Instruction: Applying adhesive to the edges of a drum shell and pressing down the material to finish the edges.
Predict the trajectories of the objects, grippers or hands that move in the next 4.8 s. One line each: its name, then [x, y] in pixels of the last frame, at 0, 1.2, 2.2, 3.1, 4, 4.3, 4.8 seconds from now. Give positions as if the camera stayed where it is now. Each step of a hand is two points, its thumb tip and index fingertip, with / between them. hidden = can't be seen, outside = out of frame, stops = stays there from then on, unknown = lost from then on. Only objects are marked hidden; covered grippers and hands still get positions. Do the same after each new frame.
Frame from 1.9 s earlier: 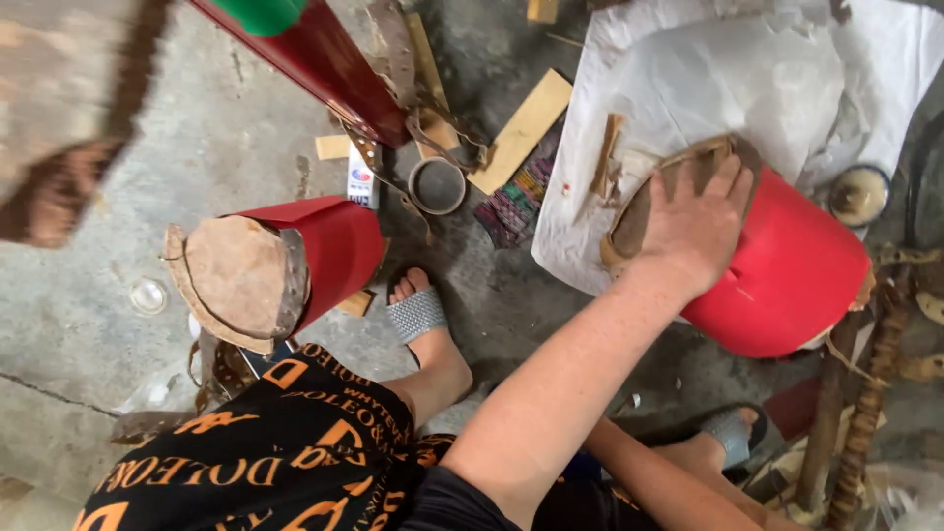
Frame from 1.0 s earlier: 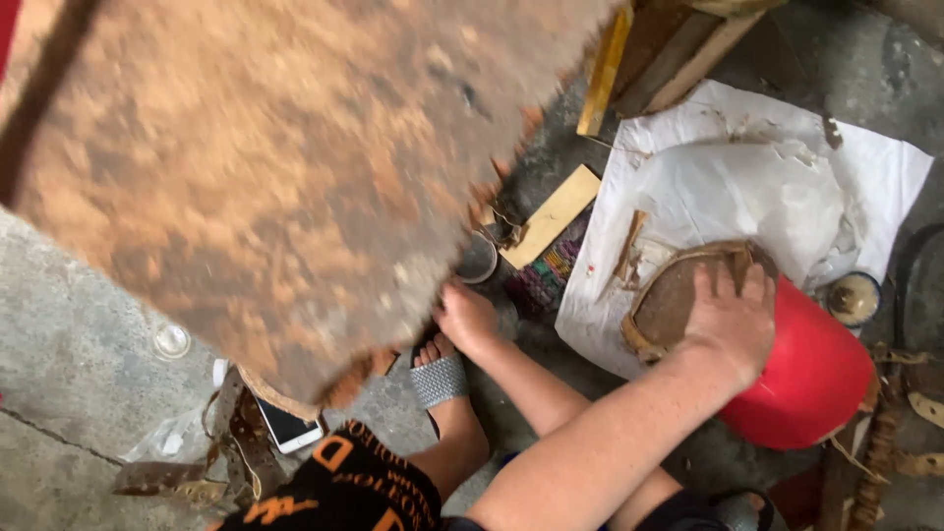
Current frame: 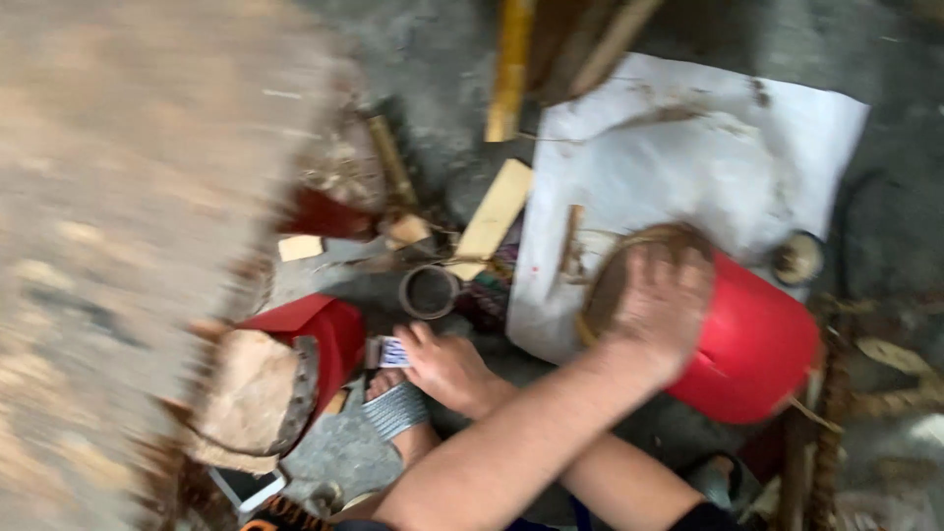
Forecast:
red drum with dark leather rim: [711, 327] [731, 355] [730, 354] [723, 351] [727, 354] [725, 353] [719, 352]
small white glue bottle: hidden [710, 391] [708, 344] [718, 338] [704, 324] [727, 320] [727, 312]
502 glue box: [389, 351] [468, 335] stops
left hand: [676, 300]/[692, 254] [672, 342]/[713, 308] [661, 336]/[689, 296] [650, 321]/[679, 299] [653, 327]/[677, 294] [654, 327]/[675, 291] [652, 336]/[661, 319]
right hand: [411, 361]/[396, 332] [713, 390]/[738, 334] [712, 356]/[707, 333] [727, 350]/[718, 329] [713, 335]/[706, 318] [733, 333]/[731, 314] [729, 323]/[726, 303]

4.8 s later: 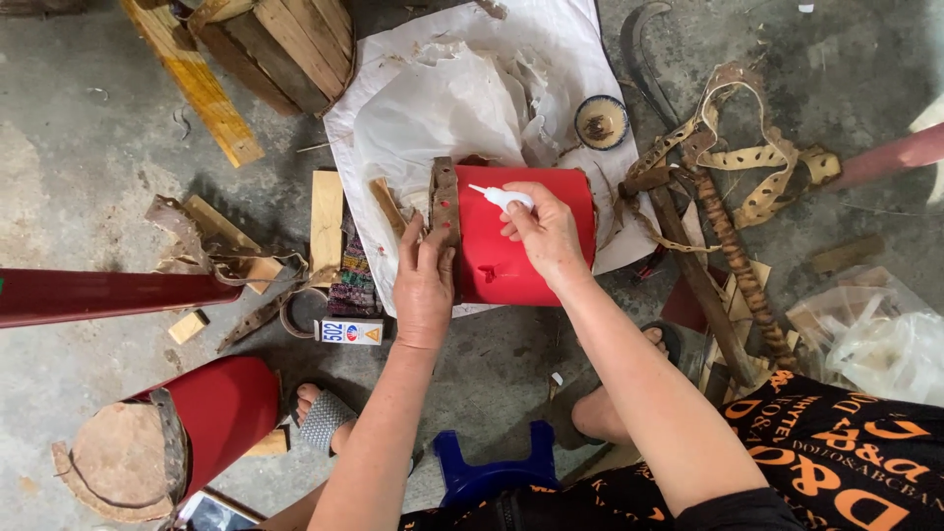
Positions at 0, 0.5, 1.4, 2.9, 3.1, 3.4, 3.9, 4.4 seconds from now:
red drum with dark leather rim: [515, 235] [512, 244] [509, 251] [505, 265] stops
small white glue bottle: [506, 198] [504, 211] [475, 252] [471, 278] [470, 265] [471, 276] [464, 269] [474, 269]
left hand: [452, 250]/[448, 233] [472, 275]/[435, 236] [449, 282]/[413, 236] [426, 284]/[417, 269] stops
right hand: [510, 206]/[503, 191] [509, 218]/[501, 203] [487, 251]/[470, 246] [482, 277]/[467, 274] [482, 269]/[469, 262] [485, 276]/[470, 276] [481, 275]/[467, 273] [485, 275]/[470, 263]

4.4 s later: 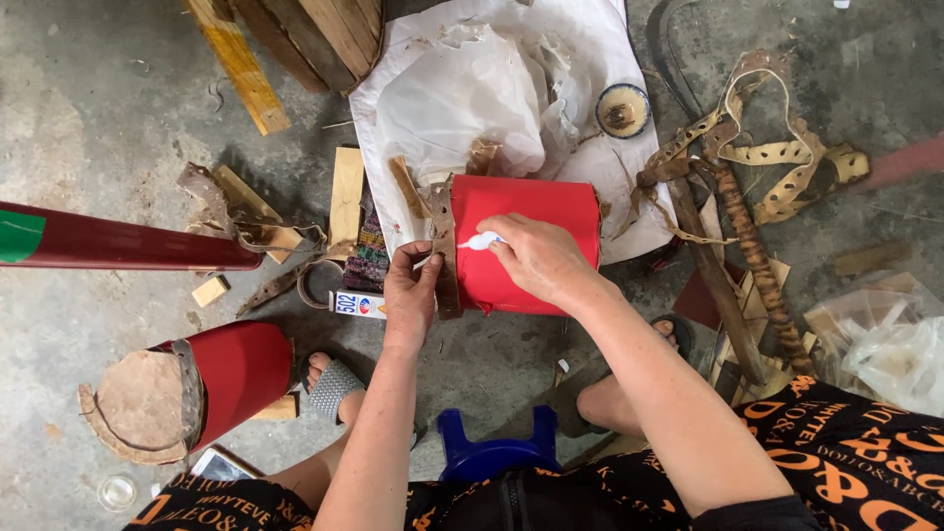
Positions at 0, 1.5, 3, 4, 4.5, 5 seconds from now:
small white glue bottle: [484, 240] [474, 182] [641, 261] [613, 276] stops
left hand: [436, 257]/[428, 246] [436, 263]/[429, 253] [436, 260]/[431, 250] [438, 262]/[434, 252] [445, 262]/[439, 252] [467, 271]/[436, 248]
right hand: [494, 247]/[480, 235] [483, 185]/[469, 181] [628, 262]/[642, 256] [440, 188]/[449, 183] [454, 186]/[456, 179] [454, 183]/[457, 179]

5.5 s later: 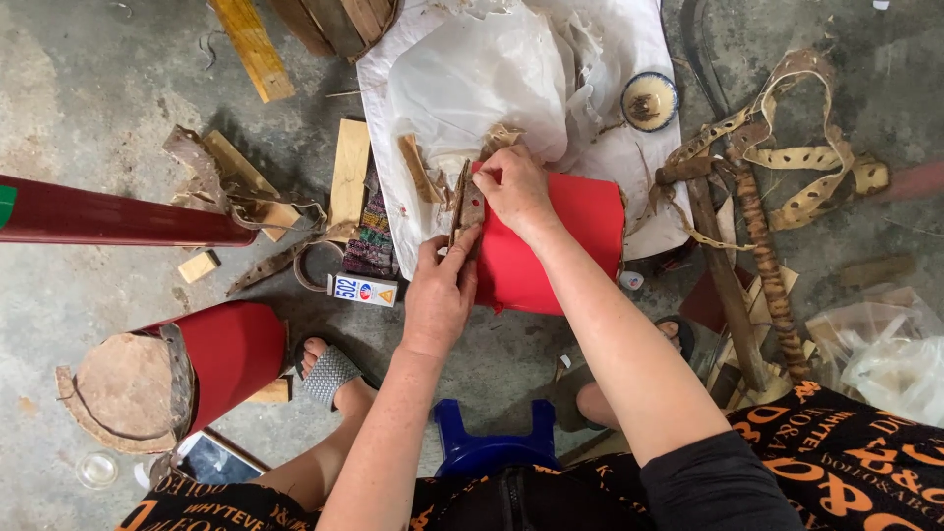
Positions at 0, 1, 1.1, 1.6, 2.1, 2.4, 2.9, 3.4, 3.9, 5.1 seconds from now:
red drum with dark leather rim: [538, 240] [535, 238] [534, 240] [533, 238] [533, 238] [532, 237] [535, 240] [541, 238] [533, 267] [534, 235]
left hand: [471, 262]/[475, 226] [473, 261]/[470, 218] [473, 261]/[471, 217] [473, 258]/[471, 212] [472, 251]/[474, 206] [470, 247]/[473, 200] [472, 253]/[471, 207] [473, 249]/[469, 201] [473, 256]/[464, 218] [485, 230]/[463, 177]
right hand: [475, 176]/[483, 170] [490, 224]/[470, 196] [494, 222]/[470, 196] [502, 213]/[466, 181] [515, 220]/[477, 188] [546, 229]/[552, 192] [566, 267]/[593, 250] [579, 260]/[592, 252] [570, 263]/[586, 263] [577, 201]/[618, 178]

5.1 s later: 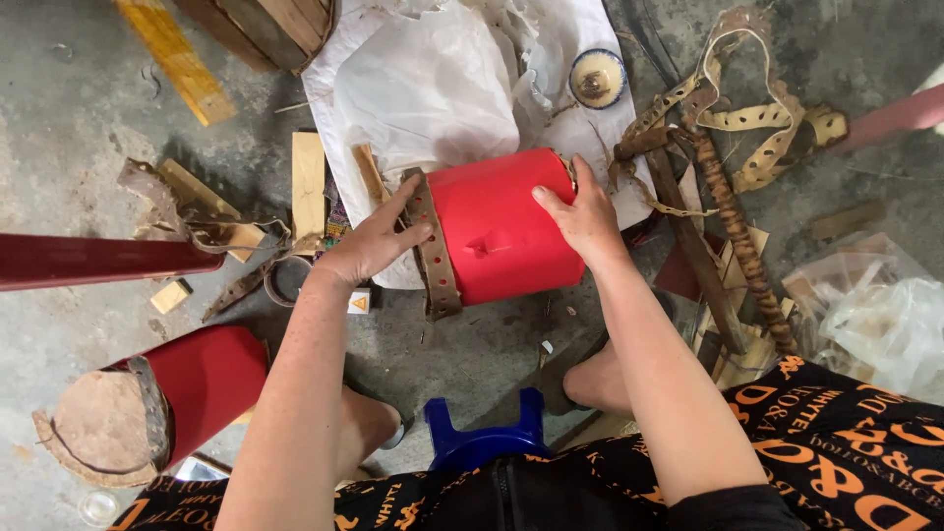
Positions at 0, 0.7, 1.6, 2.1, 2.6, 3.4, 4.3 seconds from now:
small white glue bottle: [603, 260] [603, 260] [603, 260] [603, 260] [593, 257] [665, 194] [474, 247]
left hand: [440, 230]/[417, 180] [437, 222]/[421, 177] [462, 262]/[426, 192] [465, 262]/[425, 191] [467, 271]/[426, 192] [460, 272]/[427, 190] [458, 273]/[430, 188]
right hand: [535, 190]/[576, 162] [462, 321]/[463, 313] [448, 317]/[453, 314] [468, 322]/[476, 325] [589, 257]/[604, 239] [651, 213]/[663, 204] [474, 253]/[472, 240]

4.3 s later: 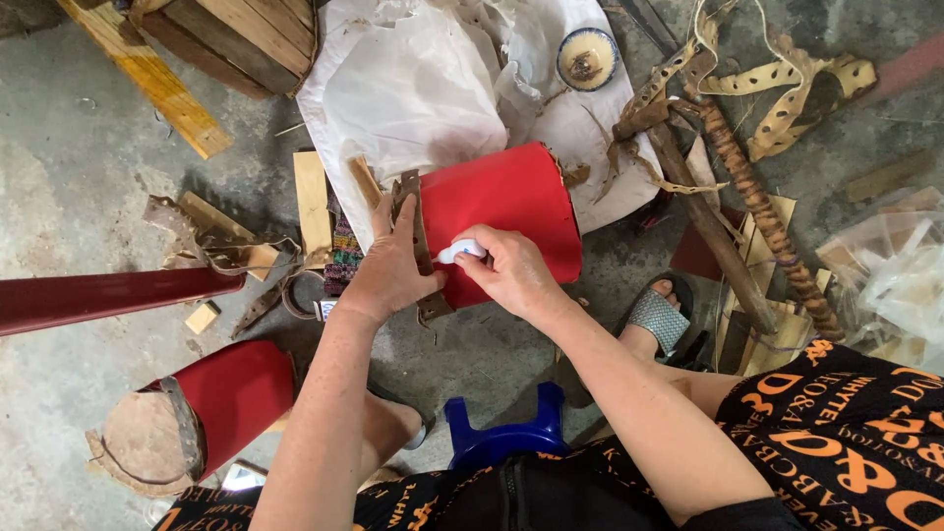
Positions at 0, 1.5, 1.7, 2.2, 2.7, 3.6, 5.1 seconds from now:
red drum with dark leather rim: [490, 227] [490, 228] [490, 226] [489, 229] [488, 227] [490, 228] [497, 272]
small white glue bottle: [462, 251] [481, 208] [482, 203] [472, 207] [466, 205] [464, 208] [630, 224]
left hand: [444, 279]/[410, 198] [431, 253]/[416, 203] [440, 270]/[424, 208] [445, 254]/[400, 187] [447, 258]/[417, 197] [433, 278]/[420, 209] [466, 364]/[447, 307]
right hand: [461, 258]/[458, 244] [479, 216]/[480, 209] [484, 211]/[483, 201] [473, 214]/[474, 201] [468, 215]/[471, 200] [468, 215]/[470, 201] [634, 227]/[635, 222]

